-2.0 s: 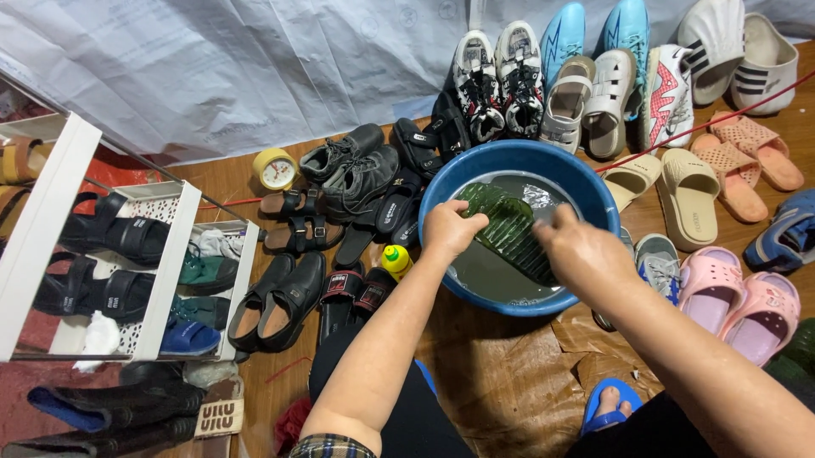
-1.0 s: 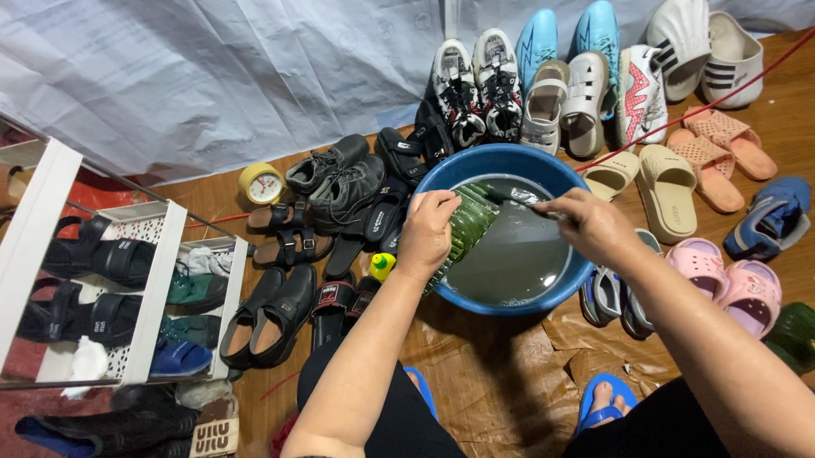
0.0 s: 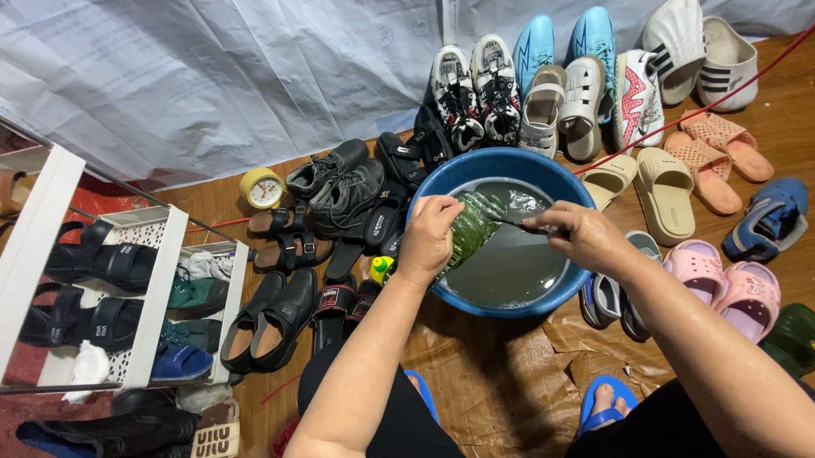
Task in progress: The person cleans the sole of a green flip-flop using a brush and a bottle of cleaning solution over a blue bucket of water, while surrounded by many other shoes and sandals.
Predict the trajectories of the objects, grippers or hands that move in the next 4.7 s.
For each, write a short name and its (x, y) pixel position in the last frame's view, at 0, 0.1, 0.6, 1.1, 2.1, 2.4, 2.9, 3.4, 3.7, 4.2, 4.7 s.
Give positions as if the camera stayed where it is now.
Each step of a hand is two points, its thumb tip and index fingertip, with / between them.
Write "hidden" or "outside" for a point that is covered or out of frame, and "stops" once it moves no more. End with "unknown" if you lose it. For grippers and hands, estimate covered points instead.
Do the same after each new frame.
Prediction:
green slide sandal: (463, 233) (464, 231) (476, 236) (498, 233) (472, 222) (471, 225) (466, 206) (469, 201) (465, 198) (456, 216) (455, 221)
small dark scrub brush: (512, 221) (522, 205) (510, 196) (523, 184) (500, 226) (500, 226) (514, 204) (524, 217) (520, 211) (498, 234) (509, 209)
left hand: (444, 216)/(462, 207) (443, 216)/(461, 207) (447, 221)/(472, 211) (465, 222)/(466, 221) (449, 192)/(448, 202) (442, 190)/(447, 196) (441, 195)/(462, 203) (489, 220)/(476, 199) (470, 217)/(464, 214) (453, 209)/(444, 210) (477, 225)/(465, 230)
right hand: (552, 240)/(530, 227) (563, 226)/(539, 212) (516, 236)/(518, 214) (528, 223)/(530, 220) (527, 244)/(510, 222) (519, 251)/(505, 223) (532, 236)/(524, 208) (527, 237)/(524, 216) (528, 234)/(527, 216) (510, 254)/(503, 233) (523, 236)/(522, 220)

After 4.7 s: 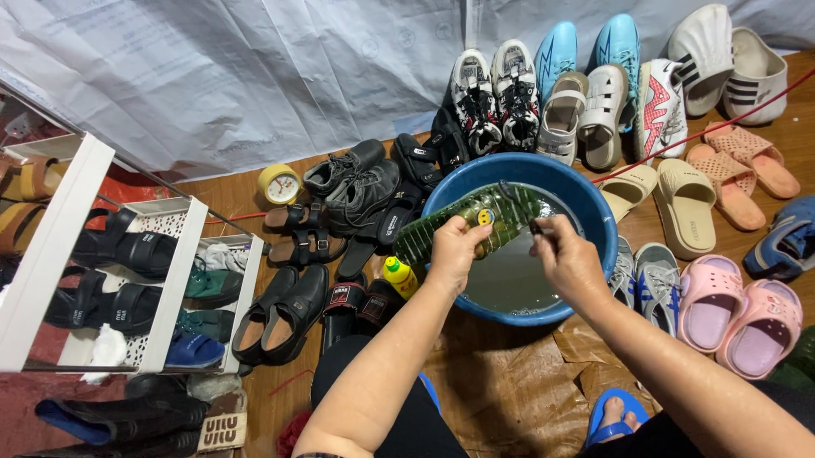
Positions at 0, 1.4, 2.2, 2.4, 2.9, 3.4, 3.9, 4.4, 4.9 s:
green slide sandal: (469, 221) (454, 215) (459, 214) (454, 213) (451, 212) (439, 228) (437, 230) (440, 222) (450, 221)
small dark scrub brush: (525, 212) (525, 225) (511, 226) (539, 220) (544, 241) (542, 261) (532, 249) (487, 223) (525, 204)
left hand: (491, 226)/(479, 232) (481, 230)/(479, 241) (483, 236)/(477, 246) (477, 232)/(473, 242) (464, 225)/(464, 222) (454, 230)/(442, 232) (453, 224)/(446, 230) (477, 238)/(468, 245) (487, 236)/(477, 246)
right hand: (537, 240)/(537, 224) (535, 247)/(530, 231) (526, 255)/(521, 238) (548, 244)/(545, 229) (556, 271)/(555, 246) (561, 269)/(570, 275) (546, 262)/(546, 270) (525, 250)/(496, 228) (554, 233)/(535, 215)

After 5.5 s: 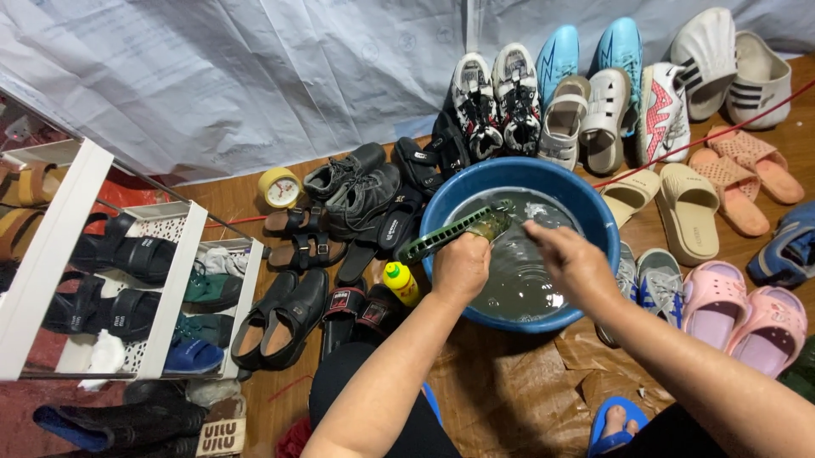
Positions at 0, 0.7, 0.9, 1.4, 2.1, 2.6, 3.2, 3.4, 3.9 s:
green slide sandal: (452, 233) (457, 224) (457, 224) (463, 230) (501, 233) (488, 230) (477, 233) (468, 234) (467, 231)
small dark scrub brush: (517, 220) (501, 230) (523, 215) (509, 203) (538, 191) (510, 195) (524, 224) (554, 222) (550, 252)
left hand: (491, 245)/(482, 254) (486, 239)/(477, 250) (489, 239)/(478, 250) (500, 249)/(494, 255) (474, 231)/(451, 192) (461, 237)/(451, 220) (455, 240)/(441, 225) (449, 239)/(440, 236) (441, 239)/(435, 235)
right hand: (543, 253)/(525, 230) (530, 275)/(512, 242) (545, 252)/(532, 225) (511, 237)/(523, 226) (529, 227)/(548, 233) (516, 229)/(530, 206) (538, 255)/(526, 227) (569, 246)/(555, 226) (562, 277)/(558, 263)

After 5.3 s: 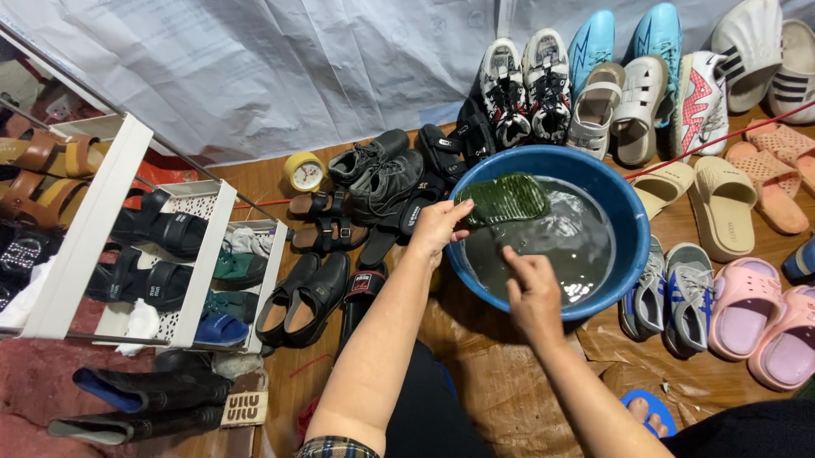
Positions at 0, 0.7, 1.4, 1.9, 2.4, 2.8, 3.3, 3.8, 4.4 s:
green slide sandal: (499, 202) (485, 202) (486, 200) (491, 203) (493, 205) (501, 210) (501, 209) (480, 210) (482, 217)
small dark scrub brush: (502, 244) (575, 216) (514, 234) (515, 233) (492, 231) (493, 229) (510, 221) (567, 206) (543, 231)
left hand: (475, 199)/(467, 206) (462, 196)/(447, 203) (465, 196)/(449, 203) (464, 197)/(459, 205) (474, 218)/(469, 213) (472, 222)/(470, 216) (474, 225)/(474, 216) (451, 222)/(452, 214) (457, 224)/(456, 219)
right hand: (512, 280)/(503, 251) (585, 256)/(585, 231) (539, 266)/(524, 241) (530, 264)/(520, 241) (512, 270)/(501, 241) (507, 267)/(497, 236) (519, 264)/(516, 232) (572, 246)/(574, 220) (556, 262)/(548, 236)

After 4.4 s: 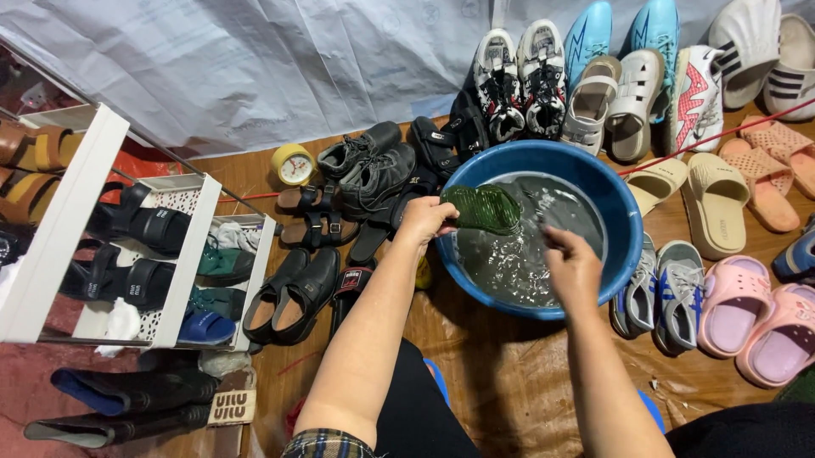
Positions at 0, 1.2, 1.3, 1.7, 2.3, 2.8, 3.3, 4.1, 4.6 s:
green slide sandal: (480, 209) (509, 193) (514, 190) (493, 194) (489, 196) (485, 210) (493, 218) (500, 211) (503, 212)
small dark scrub brush: (541, 223) (534, 212) (538, 210) (499, 235) (523, 224) (546, 279) (502, 226) (507, 208) (516, 216)
left hand: (454, 216)/(454, 210) (471, 224)/(470, 210) (474, 229)/(472, 210) (478, 217)/(474, 213) (472, 217)/(467, 215) (467, 219)/(460, 218) (478, 230)/(467, 224) (484, 229)/(480, 225) (490, 230)/(487, 227)
right hand: (554, 254)/(547, 228) (532, 231)/(538, 207) (534, 229)/(540, 205) (504, 266)/(496, 239) (526, 253)/(522, 230) (562, 283)/(557, 287) (511, 261)/(507, 241) (515, 232)/(514, 222) (522, 244)/(519, 236)

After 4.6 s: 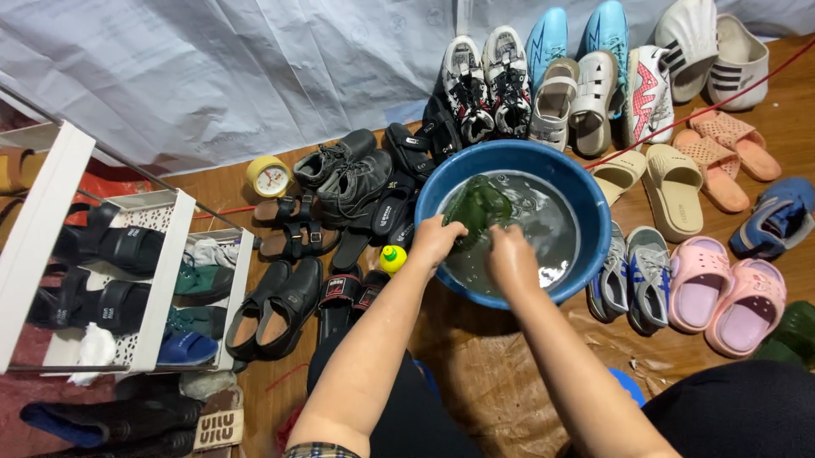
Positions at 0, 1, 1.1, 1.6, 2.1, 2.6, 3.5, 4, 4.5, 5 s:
green slide sandal: (475, 212) (419, 215) (424, 217) (428, 222) (429, 223) (415, 213) (427, 224) (424, 200) (424, 204) (434, 212)
small dark scrub brush: (488, 216) (515, 202) (520, 209) (498, 205) (494, 205) (530, 251) (497, 223) (458, 241) (479, 233) (509, 256)
left hand: (465, 231)/(461, 228) (392, 227)/(391, 224) (393, 231)/(392, 226) (394, 233)/(395, 229) (389, 233)/(390, 230) (388, 228)/(389, 222) (390, 236)/(394, 225) (407, 200)/(402, 207) (414, 198)/(410, 209) (416, 224)/(414, 218)
right hand: (495, 242)/(493, 235) (542, 218)/(533, 202) (539, 220)/(527, 206) (503, 213)/(500, 200) (499, 212)/(496, 199) (529, 256)/(529, 249) (507, 230)/(505, 219) (476, 251)/(475, 241) (488, 243)/(486, 234) (525, 256)/(524, 256)

